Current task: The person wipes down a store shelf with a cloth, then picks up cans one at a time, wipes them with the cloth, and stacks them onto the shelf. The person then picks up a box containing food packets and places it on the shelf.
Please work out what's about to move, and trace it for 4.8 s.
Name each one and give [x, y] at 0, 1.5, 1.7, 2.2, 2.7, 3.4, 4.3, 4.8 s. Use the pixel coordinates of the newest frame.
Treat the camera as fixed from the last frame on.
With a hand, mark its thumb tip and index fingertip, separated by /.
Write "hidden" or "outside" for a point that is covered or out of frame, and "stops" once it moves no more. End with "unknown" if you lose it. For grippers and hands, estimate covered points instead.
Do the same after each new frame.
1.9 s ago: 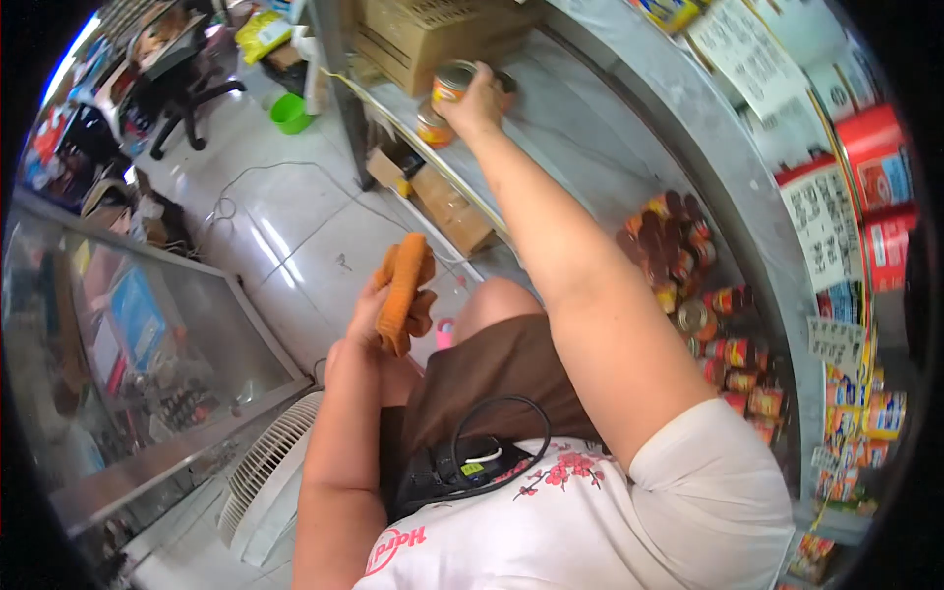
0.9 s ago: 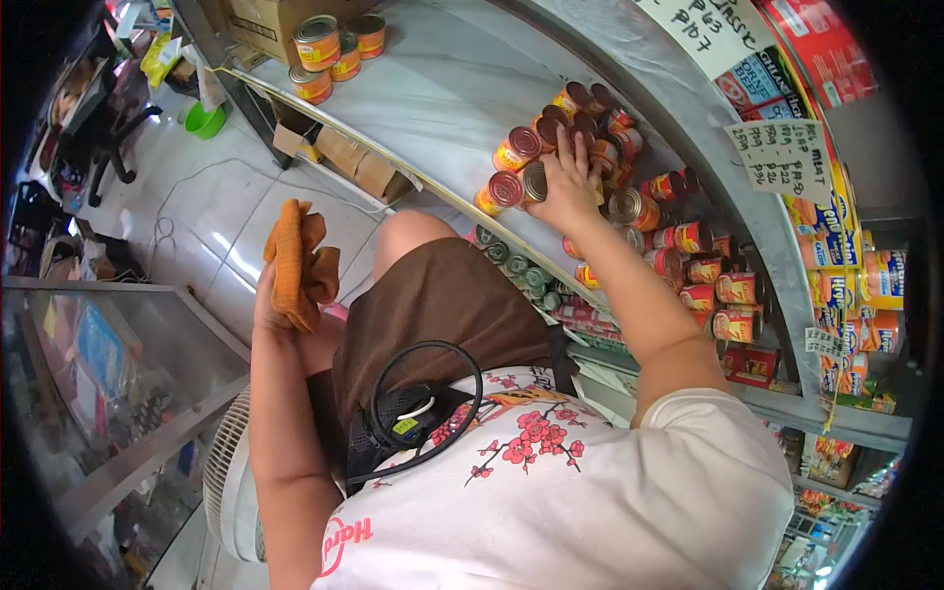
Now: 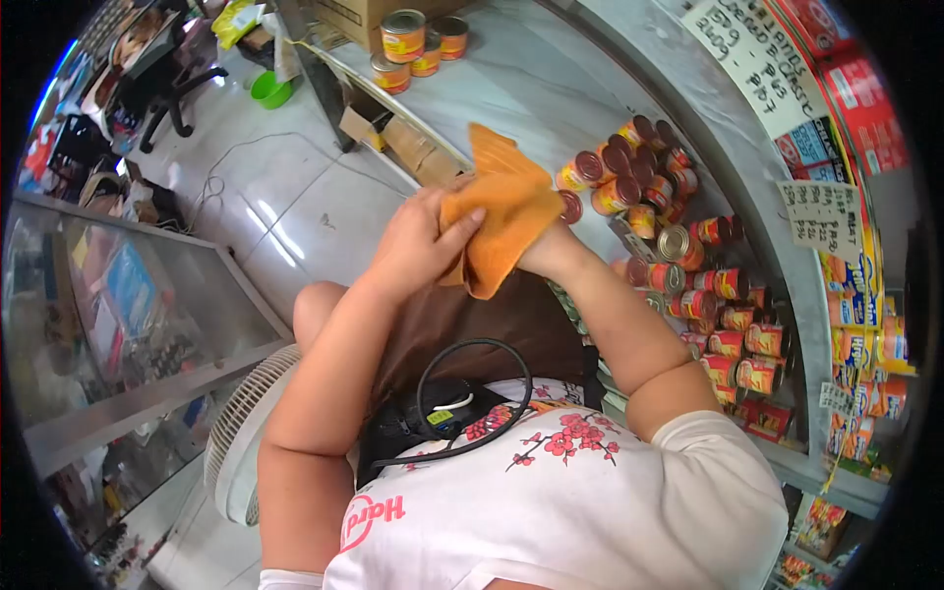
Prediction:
orange cloth: [499, 209] [346, 222] [348, 223] [337, 226] [333, 235] [399, 260] [374, 222] [355, 198]
wide orange can with silver lid: [680, 245] hidden hidden hidden [674, 242] [431, 226] [407, 210] [399, 205]
left hand: [472, 226]/[471, 191] [315, 213]/[341, 202] [316, 213]/[342, 202] [308, 216]/[336, 195] [301, 225]/[331, 202] [367, 195]/[416, 188] [329, 187]/[379, 167] [335, 196]/[362, 184]
right hand: [470, 228]/[467, 191] [429, 2]/[457, 0] [433, 4]/outside [539, 70]/[552, 40] [683, 265]/[679, 216] [431, 270]/[444, 186] [429, 208]/[413, 191] [392, 227]/[406, 162]

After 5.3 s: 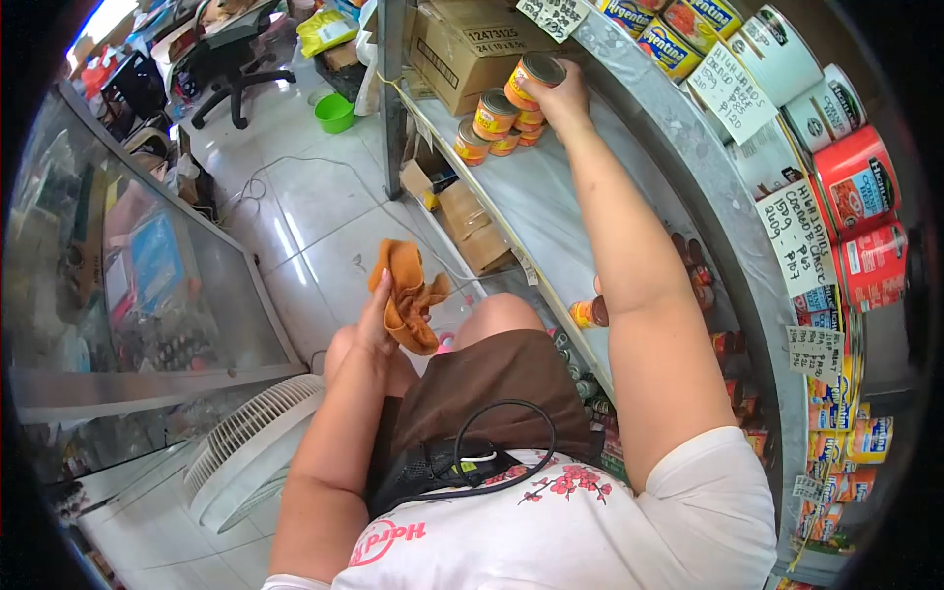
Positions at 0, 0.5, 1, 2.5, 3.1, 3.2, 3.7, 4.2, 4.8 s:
orange cloth: [407, 295] [404, 277] [494, 230] [380, 247] [439, 272] [423, 273] [438, 267] [397, 290] [406, 291]
wide orange can with silver lid: [494, 114] [494, 114] [494, 114] [444, 233] [454, 235] [461, 250] [480, 228] [505, 110] [496, 114]
wide orange can with silver lid: [534, 81] [508, 121] [466, 210] [527, 194] stops
left hand: [382, 272]/[411, 273] [375, 263]/[399, 254] [471, 271]/[471, 237] [361, 242]/[368, 224] [419, 311]/[421, 282] [408, 307]/[413, 279] [410, 291]/[417, 267] [377, 270]/[384, 255] [388, 268]/[397, 258]
right hand: [521, 80]/[547, 63] [493, 143]/[520, 97] [469, 242]/[480, 192] [446, 256]/[439, 197] [450, 277]/[450, 223] [451, 285]/[451, 229] [459, 264]/[480, 202] [489, 115]/[520, 92] [499, 114]/[527, 88]

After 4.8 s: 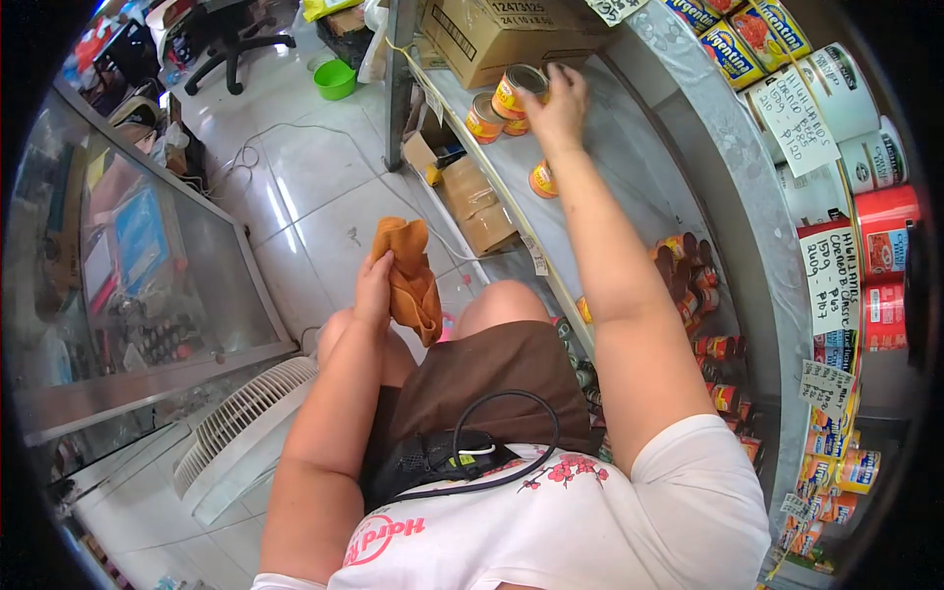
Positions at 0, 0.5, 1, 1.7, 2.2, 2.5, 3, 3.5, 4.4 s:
orange cloth: [409, 277] [406, 277] [406, 280] [415, 288] [539, 279] [530, 283] [473, 328] [417, 285] [421, 286]
wide orange can with silver lid: [543, 180] [566, 159] [554, 63] stops
small orange can with red lid: [584, 308] hidden hidden [613, 315] [551, 311] [533, 330] [497, 261] [517, 144] [507, 148]
left hand: [391, 252]/[399, 240] [387, 253]/[394, 240] [383, 253]/[391, 242] [382, 252]/[417, 250] [531, 295]/[531, 277] [520, 312]/[521, 289] [428, 264]/[465, 256] [381, 258]/[406, 251] [388, 259]/[416, 250]
right hand: [522, 93]/[555, 68] [554, 155]/[595, 139] [532, 40]/[578, 27] [614, 329]/[625, 294] [533, 317]/[549, 275] [518, 314]/[529, 273] [492, 272]/[523, 233] [502, 144]/[531, 130] [630, 288]/[644, 265]

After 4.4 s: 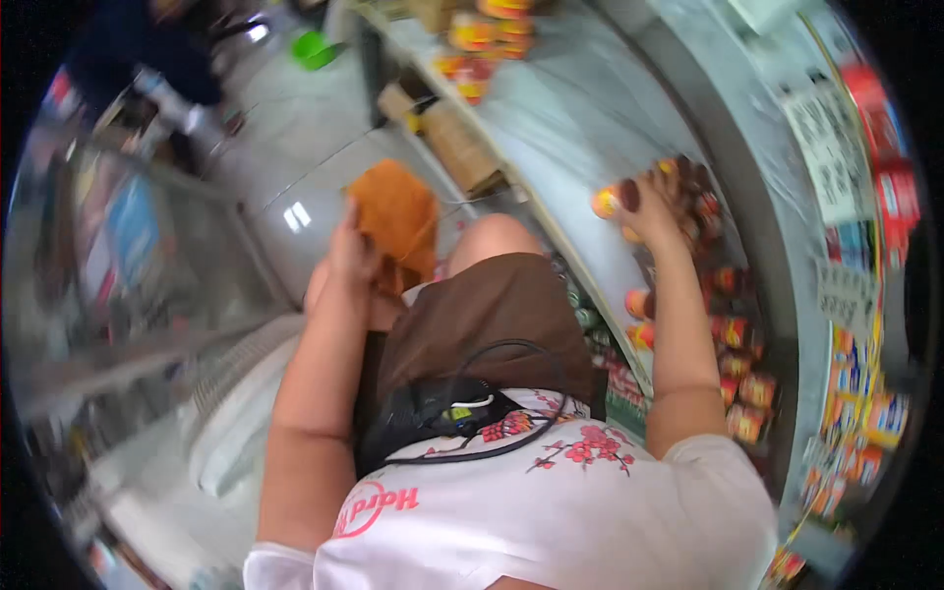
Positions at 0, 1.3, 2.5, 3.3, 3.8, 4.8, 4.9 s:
orange cloth: [394, 221] [430, 171] [386, 224] [410, 198] [425, 189] [312, 242] [281, 287]
small orange can with red lid: [615, 198] [491, 149] [502, 71] [502, 71] [502, 71] hidden hidden
small orange can with red lid: [647, 228] [647, 228] [647, 228] [567, 180] [501, 140] hidden hidden
left hand: [356, 197]/[386, 186] [407, 197]/[411, 187] [341, 215]/[364, 206] [374, 200]/[397, 186] [412, 199]/[415, 186] [273, 245]/[303, 235] [240, 278]/[272, 258]
right hand: [620, 211]/[633, 186] [488, 155]/[499, 129] [606, 121]/[620, 98] [563, 192]/[577, 151] [498, 139]/[529, 78] [469, 82]/[462, 60] [412, 100]/[397, 89]

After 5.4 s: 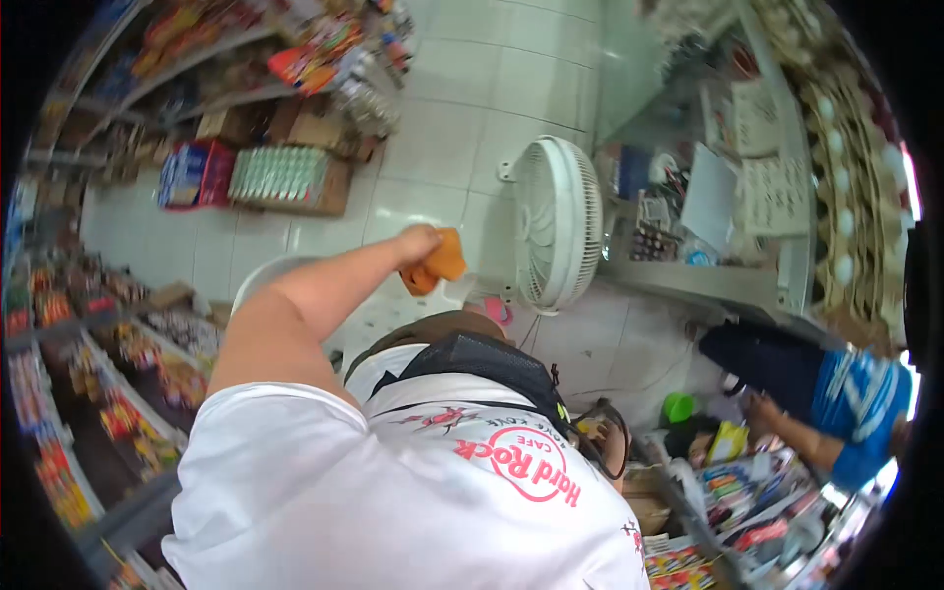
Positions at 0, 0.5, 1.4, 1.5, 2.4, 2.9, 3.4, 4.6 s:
orange cloth: [435, 261] [350, 300] [191, 269] [175, 272] [205, 290] [187, 306] [204, 355] [221, 287]
left hand: [442, 239]/[438, 246] [335, 269]/[342, 273] [167, 282]/[176, 273] [154, 287]/[162, 280] [191, 295]/[195, 300] [178, 318]/[185, 323] [194, 360]/[204, 367] [214, 311]/[217, 303]
right hand: [609, 423]/[610, 417] [612, 369]/[614, 361] [482, 163]/[487, 161] [450, 132]/[455, 131] [253, 133]/[256, 133] [223, 186]/[227, 187] [198, 251]/[203, 250] [221, 255]/[225, 250]

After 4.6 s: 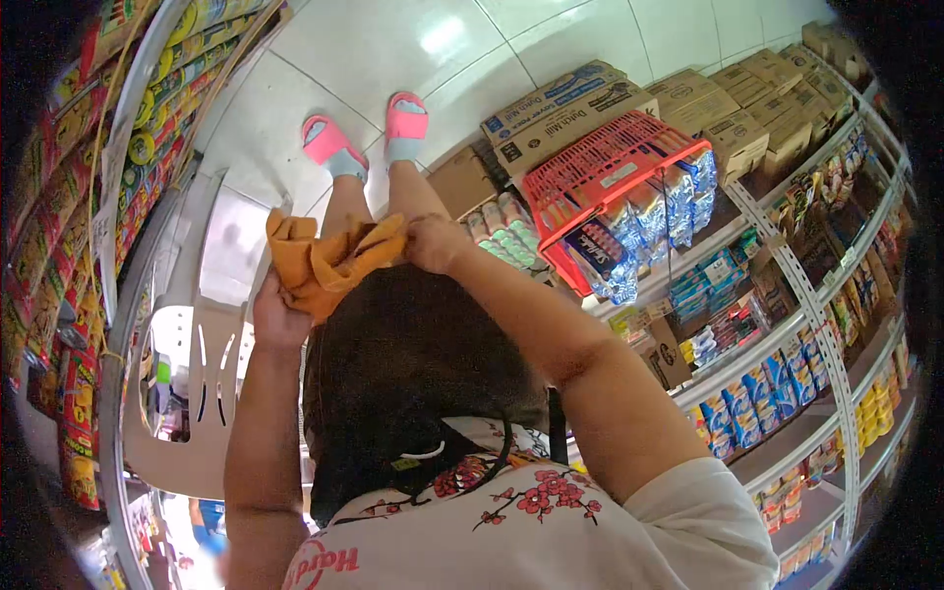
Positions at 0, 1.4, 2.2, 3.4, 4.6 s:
orange cloth: [327, 261] [348, 264] [293, 527] [335, 471] [247, 481]
white plastic chair: [199, 369] [199, 369] [199, 369] [211, 373] [176, 327]
left hand: [274, 255]/[299, 235] [306, 262]/[327, 246] [259, 532]/[263, 511] [334, 478]/[325, 473] [252, 486]/[245, 480]
right hand: [405, 249]/[410, 245] [415, 243]/[417, 237] [543, 223]/[546, 202] [175, 475]/[142, 483] [181, 399]/[174, 385]

